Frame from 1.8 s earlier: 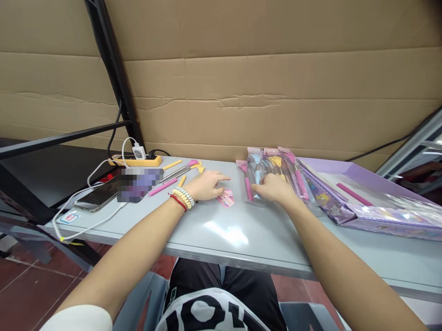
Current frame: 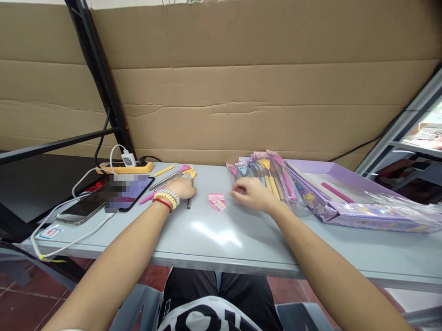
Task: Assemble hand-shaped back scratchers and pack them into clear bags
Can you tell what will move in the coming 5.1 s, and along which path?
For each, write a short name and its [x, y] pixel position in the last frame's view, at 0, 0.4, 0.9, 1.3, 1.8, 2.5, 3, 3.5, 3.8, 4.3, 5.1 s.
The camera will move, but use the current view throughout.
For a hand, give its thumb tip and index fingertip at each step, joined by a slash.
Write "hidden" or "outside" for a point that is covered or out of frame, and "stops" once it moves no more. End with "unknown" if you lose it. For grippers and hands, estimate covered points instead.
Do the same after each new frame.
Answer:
yellow hand-shaped scratcher with telescopic metal rod: [191, 187] [209, 178] [229, 182] [231, 177] [241, 169] [242, 172] [242, 173] [241, 177] stops
yellow handle sleeve: [173, 187] [173, 187] [173, 187] [173, 187] [184, 184] [200, 181] [204, 180] [203, 183] hidden hidden hidden
left hand: [193, 191]/[189, 193] [208, 184]/[200, 191] [218, 193]/[208, 196] [218, 190]/[211, 194] [180, 183]/[176, 184] [201, 183]/[196, 186] [205, 179]/[205, 183] [209, 182]/[210, 184] [213, 185]/[214, 186] [212, 181]/[212, 182] [214, 183]/[212, 190]
right hand: [234, 193]/[235, 195] [234, 193]/[226, 183] [229, 198]/[222, 181] [234, 187]/[228, 174] [244, 172]/[245, 163] [241, 174]/[244, 170] [242, 175]/[245, 174] [241, 179]/[245, 181] [241, 176]/[249, 179] [239, 175]/[247, 180] [239, 176]/[247, 182]

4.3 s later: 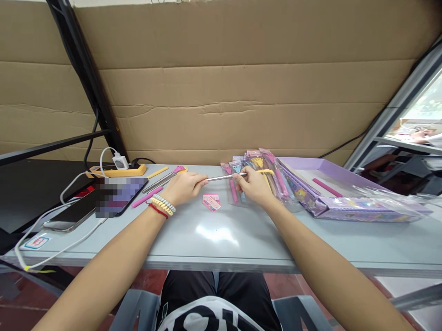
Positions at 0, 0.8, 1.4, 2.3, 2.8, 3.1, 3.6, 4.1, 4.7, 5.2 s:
yellow hand-shaped scratcher with telescopic metal rod: [236, 176] [237, 176] [241, 171] [266, 172] [233, 164] [227, 175] [235, 170] stops
yellow handle sleeve: hidden hidden [201, 183] [223, 196] [228, 205] stops
left hand: [206, 181]/[207, 182] [208, 183]/[207, 190] [212, 182]/[208, 188] [227, 202]/[218, 209] [235, 212]/[229, 217] stops
right hand: [233, 174]/[241, 179] [232, 175]/[241, 181] [234, 176]/[231, 175] [287, 135]/[271, 152] [224, 92]/[235, 126] [210, 128]/[229, 152] [224, 147]/[236, 168] [222, 156]/[234, 171] [219, 153]/[233, 168] [223, 156]/[238, 167]

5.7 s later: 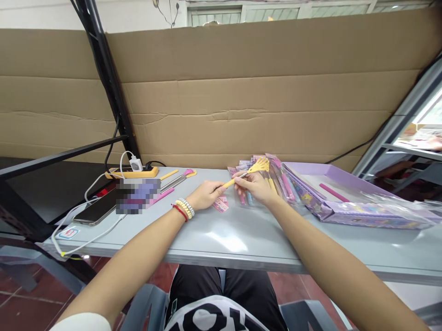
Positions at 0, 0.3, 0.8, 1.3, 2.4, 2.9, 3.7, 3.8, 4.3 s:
yellow hand-shaped scratcher with telescopic metal rod: [247, 172] [247, 176] [236, 180] [235, 181] [250, 162] [245, 165] [241, 174] [240, 175] [233, 182]
yellow handle sleeve: [227, 185] [226, 184] [216, 188] [217, 187] hidden hidden [193, 178] [193, 180] [200, 188]
left hand: [227, 189]/[225, 196] [223, 187]/[219, 194] [225, 187]/[223, 193] [226, 186]/[223, 193] [171, 163]/[173, 164] [171, 166]/[173, 167] [206, 178]/[206, 180] [212, 181]/[211, 183] [220, 185]/[217, 188]
right hand: [234, 180]/[233, 182] [234, 182]/[232, 185] [233, 176]/[233, 180] [235, 174]/[232, 184] [343, 156]/[341, 165] [331, 163]/[334, 161] [262, 167]/[269, 167] [255, 169]/[262, 169] [233, 184]/[239, 177]

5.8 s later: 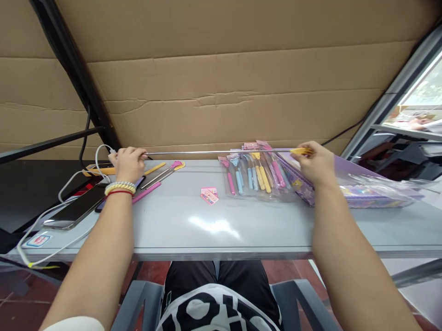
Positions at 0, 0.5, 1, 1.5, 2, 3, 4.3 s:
yellow hand-shaped scratcher with telescopic metal rod: [227, 151] [231, 148] [238, 155] [228, 167] [224, 177] [221, 155] [234, 152]
left hand: [146, 154]/[150, 155] [143, 156]/[146, 156] [152, 160]/[156, 159] [203, 173]/[204, 176] [207, 179]/[209, 183] [149, 153]/[153, 156] [145, 158]/[146, 156]

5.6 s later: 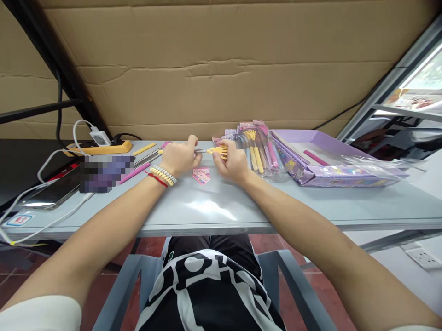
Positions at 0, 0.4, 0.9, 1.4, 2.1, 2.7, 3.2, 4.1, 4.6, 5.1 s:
yellow hand-shaped scratcher with telescopic metal rod: [211, 150] [207, 152] [213, 148] [217, 150] [216, 148] [225, 146] [228, 140] [238, 153] [234, 157] [233, 162]
yellow handle sleeve: [176, 152] [185, 151] [188, 150] [192, 152] [193, 152] [197, 152] [201, 149] [215, 154] [214, 159] [214, 163]
left hand: [197, 153]/[192, 146] [187, 149]/[189, 150] [181, 148]/[178, 152] [185, 156]/[181, 154] [185, 155]/[181, 152] [190, 157]/[187, 158] [199, 155]/[191, 156] [155, 152]/[151, 154] [156, 155]/[153, 155] [157, 155]/[155, 156]
right hand: [215, 153]/[216, 144] [211, 156]/[215, 149] [219, 152]/[222, 142] [227, 153]/[227, 145] [226, 151]/[226, 143] [229, 150]/[229, 147] [229, 142]/[236, 126] [219, 156]/[214, 156] [220, 161]/[214, 162] [220, 166]/[215, 167]

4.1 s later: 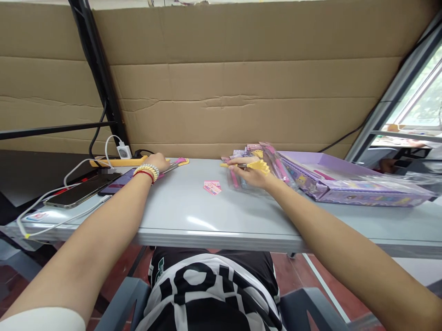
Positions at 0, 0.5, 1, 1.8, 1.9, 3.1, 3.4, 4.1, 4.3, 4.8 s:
yellow hand-shaped scratcher with telescopic metal rod: [249, 165] [245, 169] [244, 174] [244, 187] [243, 187] [243, 188] [243, 189] [242, 187] [242, 176] [257, 155]
yellow handle sleeve: [227, 165] [225, 171] [225, 174] [226, 176] [226, 176] [226, 177] [226, 176] [226, 176] [225, 175] [234, 167]
yellow handle sleeve: hidden hidden hidden hidden hidden hidden [161, 162] [164, 164] [167, 163] [203, 160]
left hand: [170, 165]/[165, 168] [170, 169]/[166, 169] [171, 169]/[168, 169] [176, 168]/[176, 169] [177, 168]/[177, 169] [179, 173]/[170, 173] [160, 159]/[159, 159] [162, 166]/[160, 166] [163, 165]/[161, 165] [193, 163]/[196, 164]
right hand: [231, 166]/[226, 168] [231, 173]/[225, 174] [231, 177]/[226, 179] [231, 186]/[228, 184] [230, 187]/[228, 184] [231, 188]/[228, 184] [230, 188]/[227, 184] [229, 187]/[227, 184] [227, 179]/[229, 184] [240, 151]/[240, 165]

